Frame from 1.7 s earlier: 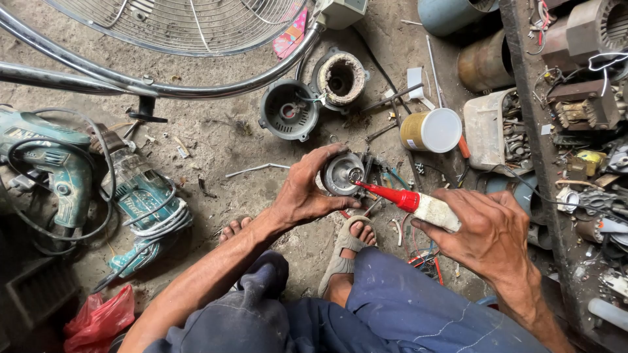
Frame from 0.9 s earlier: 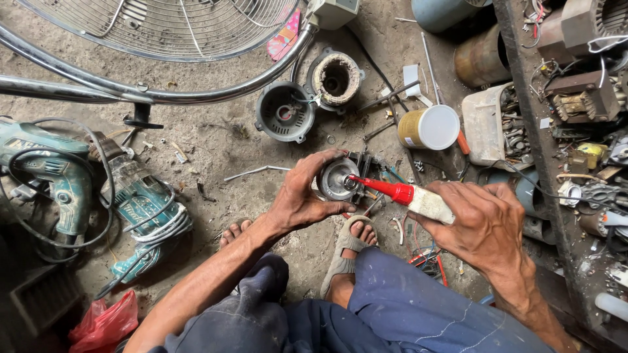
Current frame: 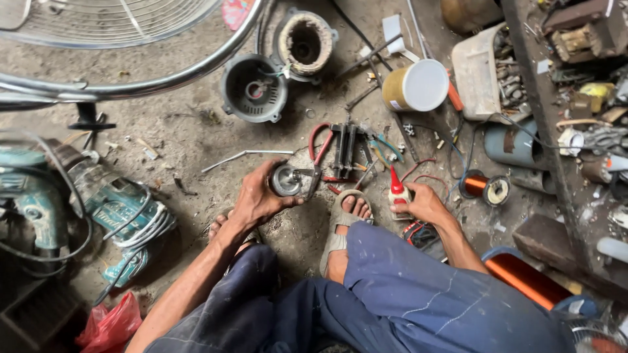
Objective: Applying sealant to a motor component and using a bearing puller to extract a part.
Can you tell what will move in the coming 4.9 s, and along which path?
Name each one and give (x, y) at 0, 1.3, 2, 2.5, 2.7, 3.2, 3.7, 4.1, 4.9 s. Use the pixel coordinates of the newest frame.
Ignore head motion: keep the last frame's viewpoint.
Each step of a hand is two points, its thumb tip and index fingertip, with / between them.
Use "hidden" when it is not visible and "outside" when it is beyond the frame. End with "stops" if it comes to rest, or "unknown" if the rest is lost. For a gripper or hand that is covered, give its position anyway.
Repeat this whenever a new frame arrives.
round metal motor rotor with bearing: (286, 180) (307, 182) (313, 175) (317, 169) (317, 169) (302, 186) (292, 191) (302, 168) (301, 174)
white squeeze bottle with red nozzle: (399, 196) (397, 181) stops
gold grease can: (407, 88) (407, 88) (379, 90) (386, 109) (384, 98) (379, 105) stops
round white plastic lid: (426, 85) (426, 85) (395, 88) (394, 107) (395, 105) (421, 126) stops
left hand: (304, 201)/(288, 161) (319, 192)/(306, 163) (349, 156)/(352, 117) (391, 115)/(393, 72) (382, 114)/(383, 71) (296, 216)/(299, 172) (302, 215)/(293, 177) (319, 195)/(303, 146) (303, 172)/(310, 152)
right hand: (394, 213)/(399, 196) (414, 185)/(420, 172) (386, 110)/(390, 61) (390, 101)/(402, 75) (403, 100)/(408, 82) (396, 126)/(410, 99) (404, 107)/(396, 100) (478, 109)/(411, 103) (392, 158)/(312, 155)

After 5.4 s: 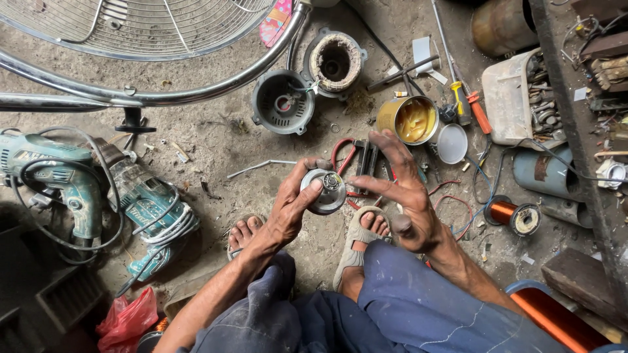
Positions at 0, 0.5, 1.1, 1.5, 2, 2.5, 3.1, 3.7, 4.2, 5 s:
round metal motor rotor with bearing: (323, 191) (324, 192) (325, 200) (325, 203) (324, 206) (321, 203) (326, 206) (330, 203) stops
left hand: (320, 183)/(331, 166) (322, 185)/(331, 167) (321, 189)/(333, 177) (321, 195)/(334, 181) (320, 197)/(333, 184) (319, 193)/(331, 180) (327, 200)/(337, 183) (329, 206)/(336, 186) (329, 200)/(334, 184) (327, 196)/(335, 183)
right hand: (411, 232)/(350, 182) (402, 227)/(337, 181) (359, 217)/(336, 175) (408, 220)/(331, 178) (409, 240)/(334, 189) (436, 213)/(341, 198) (432, 210)/(347, 184) (419, 145)/(422, 125) (498, 141)/(428, 129) (503, 139)/(434, 125)

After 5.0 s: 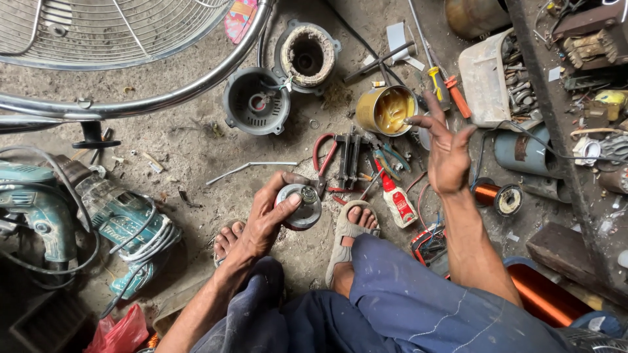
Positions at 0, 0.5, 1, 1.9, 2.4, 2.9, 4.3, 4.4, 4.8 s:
round metal motor rotor with bearing: (298, 206) (298, 210) (300, 214) (298, 219) (298, 215) (296, 211) (300, 209) (299, 211) (301, 214)
left hand: (300, 201)/(309, 185) (297, 208)/(309, 185) (296, 207)/(309, 188) (291, 208)/(307, 194) (293, 205)/(307, 188) (294, 202)/(304, 185) (303, 217)/(308, 191) (299, 215)/(307, 189) (297, 213)/(308, 190)
right hand: (475, 128)/(407, 118) (412, 179)/(313, 185) (391, 200)/(302, 190) (379, 235)/(296, 196) (378, 249)/(306, 196) (330, 264)/(305, 199) (445, 119)/(409, 103) (464, 122)/(409, 111) (400, 224)/(317, 184)

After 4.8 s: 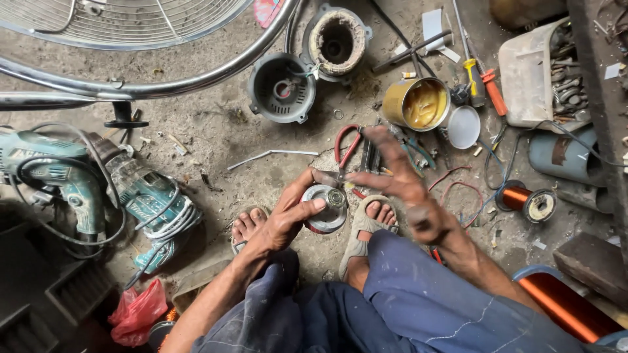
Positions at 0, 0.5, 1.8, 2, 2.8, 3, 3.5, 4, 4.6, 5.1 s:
left hand: (321, 206)/(333, 184) (319, 208)/(334, 188) (321, 210)/(337, 194) (321, 208)/(336, 193) (322, 203)/(333, 183) (320, 203)/(331, 188) (315, 201)/(328, 189) (319, 198)/(332, 187) (322, 193)/(332, 182) (318, 190)/(328, 183)
right hand: (429, 225)/(343, 178) (385, 256)/(332, 188) (434, 211)/(330, 198) (424, 231)/(332, 197) (446, 208)/(342, 205) (436, 214)/(342, 185) (401, 252)/(341, 192) (420, 213)/(330, 187) (417, 221)/(343, 175) (372, 256)/(335, 184)

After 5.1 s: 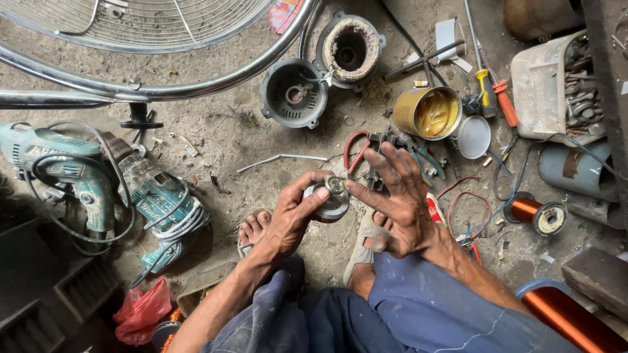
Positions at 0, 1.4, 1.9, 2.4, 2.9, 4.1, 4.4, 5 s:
round white plastic lid: (473, 137) (473, 137) (473, 137) (473, 137) (473, 137) (518, 120) (463, 104) (451, 101)
left hand: (326, 190)/(336, 183) (338, 203)/(328, 160) (343, 211)/(328, 158) (341, 210)/(330, 160) (344, 222)/(325, 163) (341, 215)/(326, 162) (341, 215)/(325, 166) (337, 214)/(320, 162)
right hand: (379, 259)/(344, 184) (444, 179)/(351, 178) (419, 178)/(339, 189) (455, 164)/(364, 188) (433, 164)/(449, 127) (505, 135)/(550, 102) (445, 128)/(480, 102) (469, 89)/(521, 32)

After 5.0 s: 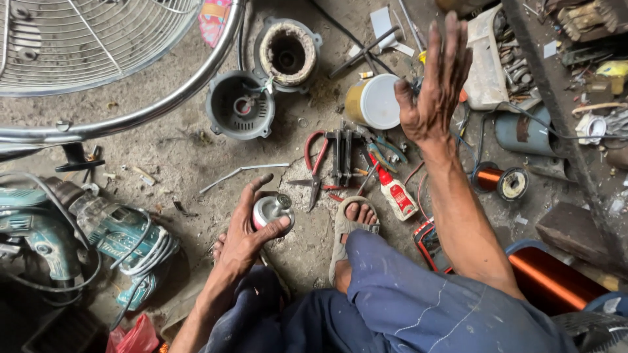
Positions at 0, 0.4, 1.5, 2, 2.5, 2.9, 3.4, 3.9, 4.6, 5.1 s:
round metal motor rotor with bearing: (273, 213) (250, 216) (236, 230) (245, 227) (247, 228) (247, 231) (247, 235) (244, 238) (233, 228) (232, 227)
gold grease can: (368, 102) (366, 106) (344, 122) stops
round white plastic lid: (383, 101) (383, 101) (358, 120) stops
small metal bearing ring: (301, 122) (301, 122) hidden (276, 206) (262, 219) (258, 226) (257, 232) hidden hidden hidden
teal-handled pliers: (384, 148) (384, 148) (384, 148) (384, 148) (384, 148) (384, 148) (384, 148) (384, 148) (370, 148) (366, 154)
left hand: (290, 227)/(270, 178) (267, 227)/(245, 176) (260, 249)/(236, 193) (254, 246)/(244, 187) (257, 246)/(248, 191) (260, 248)/(250, 194) (264, 250)/(253, 199) (251, 240)/(249, 201) (221, 224)/(229, 193) (231, 226)/(226, 193)
right hand: (394, 88)/(430, 29) (346, 101)/(356, 86) (306, 135)/(305, 122) (287, 201)/(281, 188) (270, 215)/(277, 199) (270, 222)/(272, 207) (271, 230)/(266, 217) (262, 236)/(257, 220) (364, 162)/(382, 153) (368, 165)/(369, 151)

